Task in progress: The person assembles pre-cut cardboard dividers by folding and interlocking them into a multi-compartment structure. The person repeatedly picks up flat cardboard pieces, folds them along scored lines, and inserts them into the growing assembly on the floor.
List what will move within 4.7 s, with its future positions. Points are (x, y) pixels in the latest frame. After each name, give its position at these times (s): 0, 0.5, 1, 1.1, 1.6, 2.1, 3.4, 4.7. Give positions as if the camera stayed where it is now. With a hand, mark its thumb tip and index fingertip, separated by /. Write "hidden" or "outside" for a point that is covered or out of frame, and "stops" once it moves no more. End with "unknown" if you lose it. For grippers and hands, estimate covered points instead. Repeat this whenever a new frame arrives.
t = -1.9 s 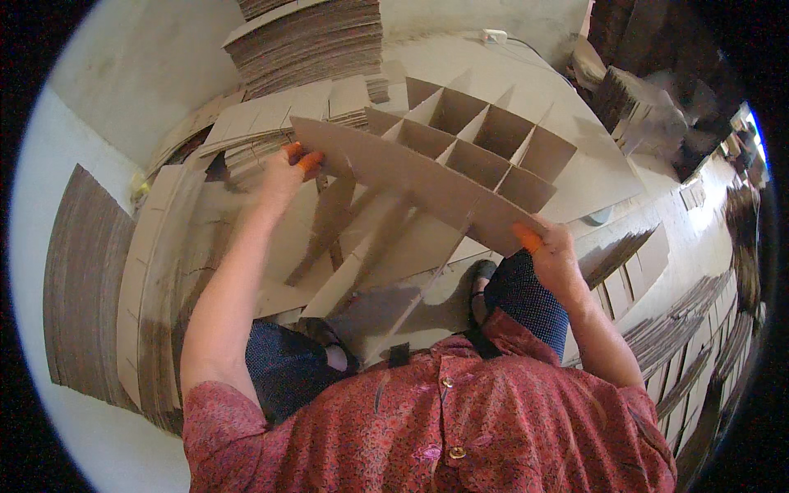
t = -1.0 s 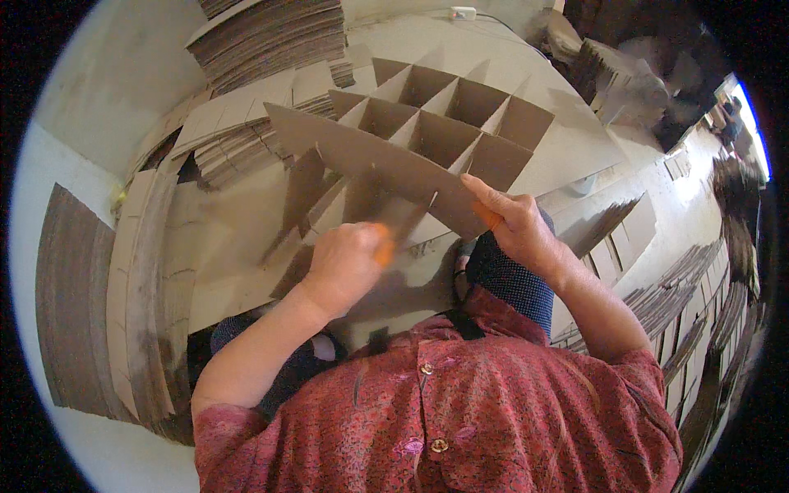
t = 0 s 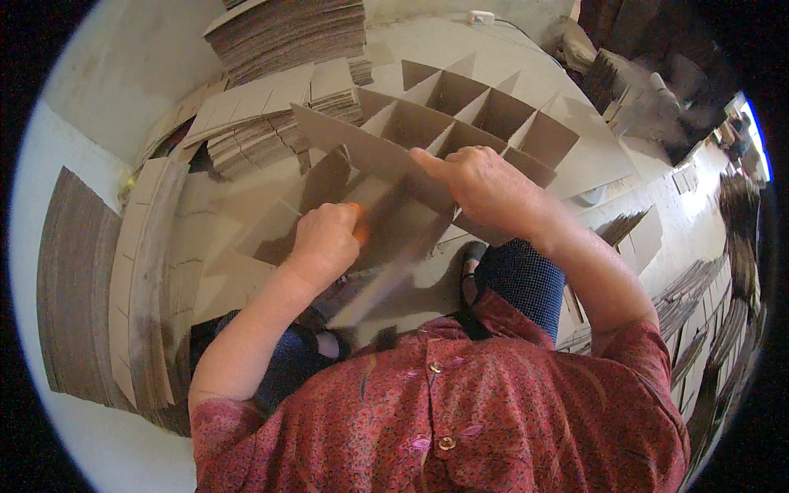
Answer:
cardboard divider grid: (438, 154) (438, 159) (418, 160) (416, 159) (418, 147) (469, 108) (469, 108) (715, 227)
slotted cardboard strip: (397, 170) (405, 172) (400, 168) (398, 165) (405, 145) hidden (387, 172) hidden
slotted cardboard strip: hidden hidden (255, 99) (255, 99) (255, 103) (373, 123) (364, 200) hidden
left hand: (357, 227)/(352, 222) (334, 176)/(319, 167) (288, 145)/(275, 130) (284, 133)/(268, 112) (277, 111)/(280, 107) (367, 186)/(366, 148) (276, 203)/(254, 187) (413, 300)/(419, 289)
right hand: (455, 183)/(425, 154) (464, 191)/(429, 155) (456, 178)/(428, 154) (457, 173)/(429, 149) (449, 151)/(436, 129) (445, 123)/(434, 114) (458, 218)/(468, 191) (654, 261)/(676, 244)

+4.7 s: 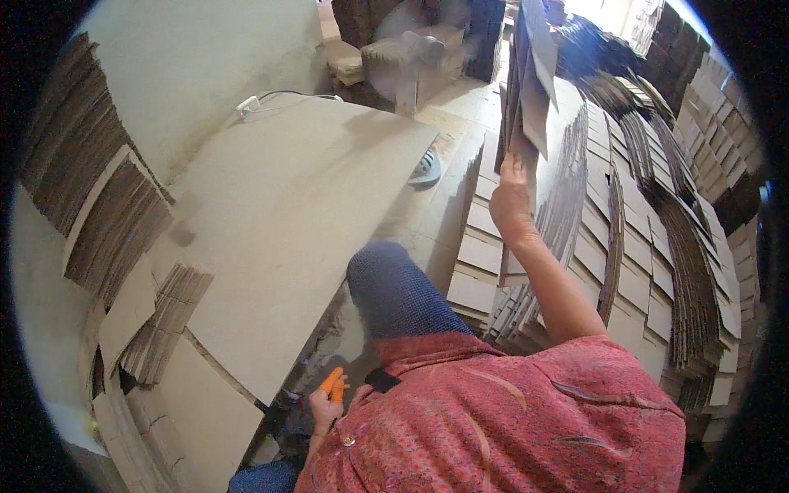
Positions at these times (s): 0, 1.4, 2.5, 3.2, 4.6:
cardboard divider grid: (528, 105) (450, 232) stops
slotted cardboard strip: (126, 314) (121, 320) (208, 328) (197, 352) (241, 362)
long slotted cardboard strip: hidden (140, 487) (202, 492) (266, 447) (290, 454)
long slotted cardboard strip: hidden hidden outside outside (226, 465)
left hand: (340, 381)/(338, 369) (130, 313)/(128, 304) (211, 431)/(211, 437) (252, 389)/(251, 386) (207, 423)/(206, 427)
right hand: (501, 184)/(508, 152) (296, 308)/(286, 296) (299, 326)/(296, 325) (280, 336)/(278, 334) (264, 348)/(246, 343)

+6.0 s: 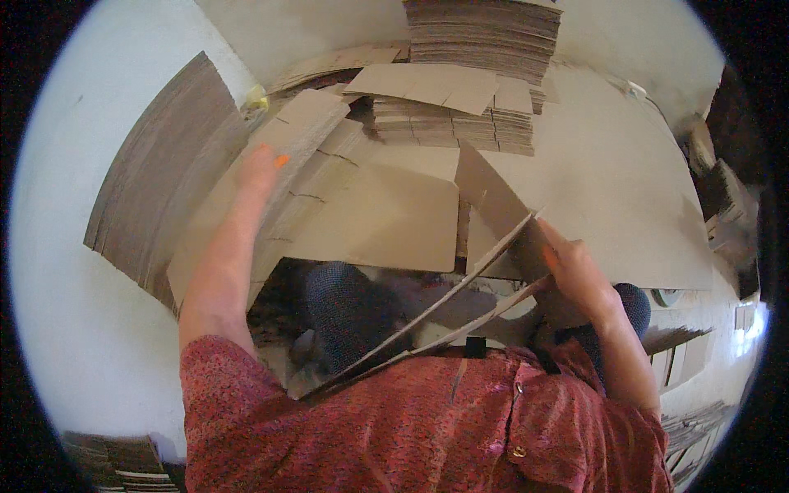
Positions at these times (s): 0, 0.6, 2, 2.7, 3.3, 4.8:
slotted cardboard strip: (508, 216) (517, 228) (527, 224) (534, 230) (520, 223) (541, 207)
long slotted cardboard strip: (450, 335) (456, 342) (459, 342) (472, 347) (474, 336) (514, 307)
long slotted cardboard strip: (432, 306) (415, 326) (424, 325) (438, 325) (437, 312) (485, 278)
long slotted cardboard strip: (253, 173) (248, 181) (246, 227) (187, 155) (245, 184) (433, 239)
left hand: (290, 163)/(263, 151) (220, 214)/(205, 216) (223, 253)/(223, 251) (163, 239)/(142, 214) (262, 192)/(234, 169) (471, 195)/(462, 201)
right hand: (550, 253)/(541, 219) (554, 255)/(544, 220) (563, 255)/(557, 224) (567, 266)/(562, 232) (562, 263)/(554, 231) (591, 251)/(581, 219)

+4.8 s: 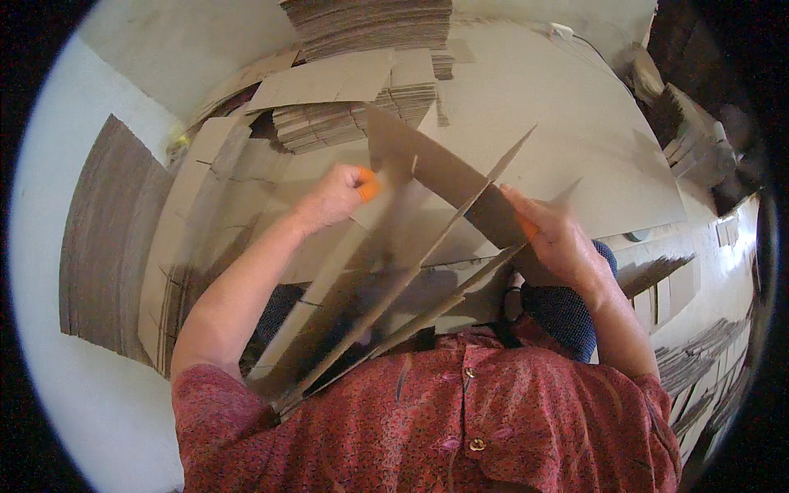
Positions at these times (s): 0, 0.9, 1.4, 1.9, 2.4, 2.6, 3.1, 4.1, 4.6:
slotted cardboard strip: (459, 185) (535, 126) hidden hidden hidden hidden (573, 115) stops
long slotted cardboard strip: (444, 302) (478, 250) (480, 261) stops
long slotted cardboard strip: (407, 277) (467, 218) (449, 229) (449, 229) (449, 229) (449, 229) (449, 229) (477, 228) (465, 195)
long slotted cardboard strip: (339, 253) (450, 192) (427, 200) (396, 194) (398, 191) (399, 192) (401, 185) (383, 216) (408, 198)
slotted cardboard strip: (323, 80) (345, 72) (552, 93) (529, 124) (528, 119) (525, 136) (525, 168) (526, 182) (531, 192)
left hand: (380, 190)/(374, 198) (374, 87)/(378, 72) (428, 200)/(424, 191) (379, 199)/(379, 194) (375, 197)/(376, 189) (377, 196)/(377, 188) (371, 193)/(367, 185) (468, 196)/(457, 176) (426, 174)/(409, 173)
right hand: (524, 222)/(503, 189) (555, 126)/(563, 102) (633, 175)/(627, 156) (620, 209)/(617, 200) (617, 202)/(613, 195) (612, 198)/(607, 191) (600, 219)/(596, 213) (575, 250)/(583, 227) (588, 255)/(576, 213)

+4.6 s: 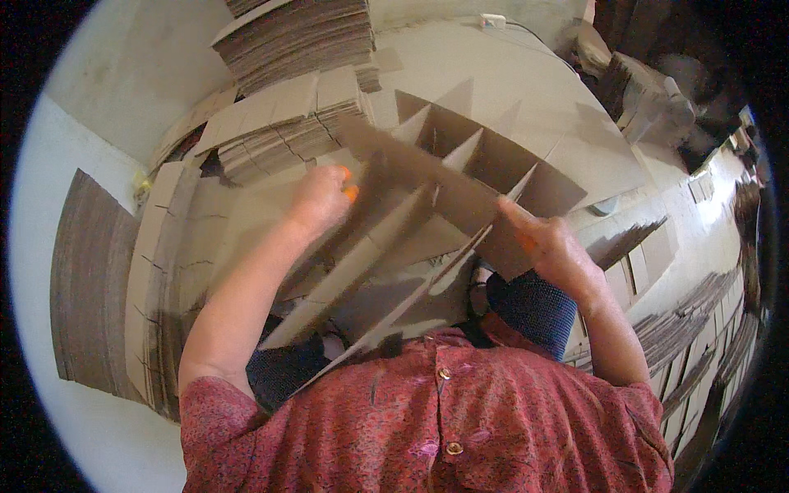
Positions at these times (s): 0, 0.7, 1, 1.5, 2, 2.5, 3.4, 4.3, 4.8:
long slotted cardboard strip: (339, 216) (338, 192) (338, 192) hidden hidden hidden hidden hidden hidden
slotted cardboard strip: (441, 191) (442, 136) (432, 137) stops
slotted cardboard strip: (259, 111) (260, 109) (252, 111) (389, 122) (401, 179) (397, 181) (392, 166) (404, 167) (417, 169)
cardboard divider grid: hidden hidden hidden (375, 214) (375, 214) (425, 168) (423, 163) (433, 163) (433, 161)
left hand: (354, 191)/(339, 192) (296, 119)/(290, 110) (276, 111)/(278, 107) (331, 117)/(309, 90) (317, 143)/(313, 140) (371, 224)/(356, 220) (308, 142)/(293, 138) (303, 163)/(304, 174) (325, 169)/(318, 166)
right hand: (526, 242)/(504, 202) (525, 175)/(511, 144) (508, 154)/(513, 118) (532, 156)/(522, 146) (501, 232)/(498, 222) (501, 238)/(480, 193) (517, 220)/(489, 179) (524, 224)/(493, 181) (514, 215)/(489, 180)

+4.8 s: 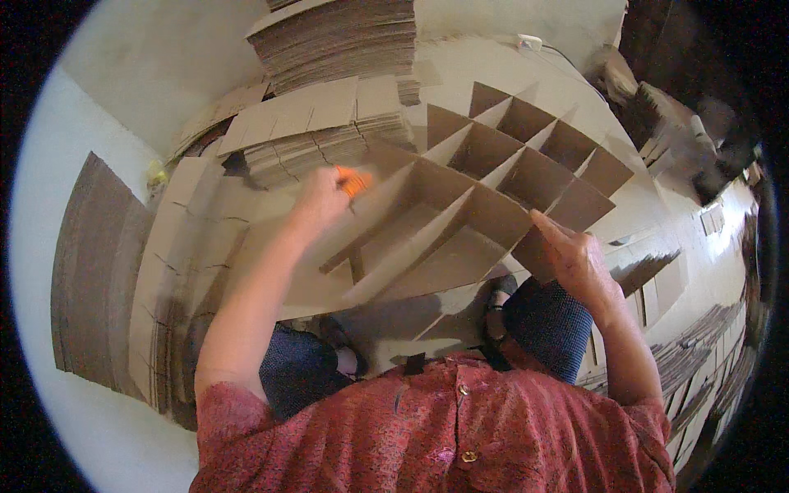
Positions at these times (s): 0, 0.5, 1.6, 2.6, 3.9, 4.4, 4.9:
slotted cardboard strip: (469, 200) (471, 182) (458, 189) (458, 189) hidden hidden hidden
slotted cardboard strip: (291, 111) (288, 117) (408, 198) (395, 216) hidden hidden hidden
cardboard divider grid: (481, 191) (478, 182) (460, 189) (464, 191) (553, 215) (731, 292) (635, 313)
left hand: (363, 185)/(355, 181) (325, 126)/(323, 116) (328, 158)/(328, 150) (347, 222)/(348, 199) (453, 289)/(463, 262) (431, 326)/(438, 318) (412, 330)/(420, 319)
right hand: (554, 251)/(535, 216) (543, 231)/(529, 193) (515, 261)/(512, 253) (447, 222)/(425, 190) (552, 262)/(565, 226) (685, 317)/(708, 306) (605, 316)/(612, 316)

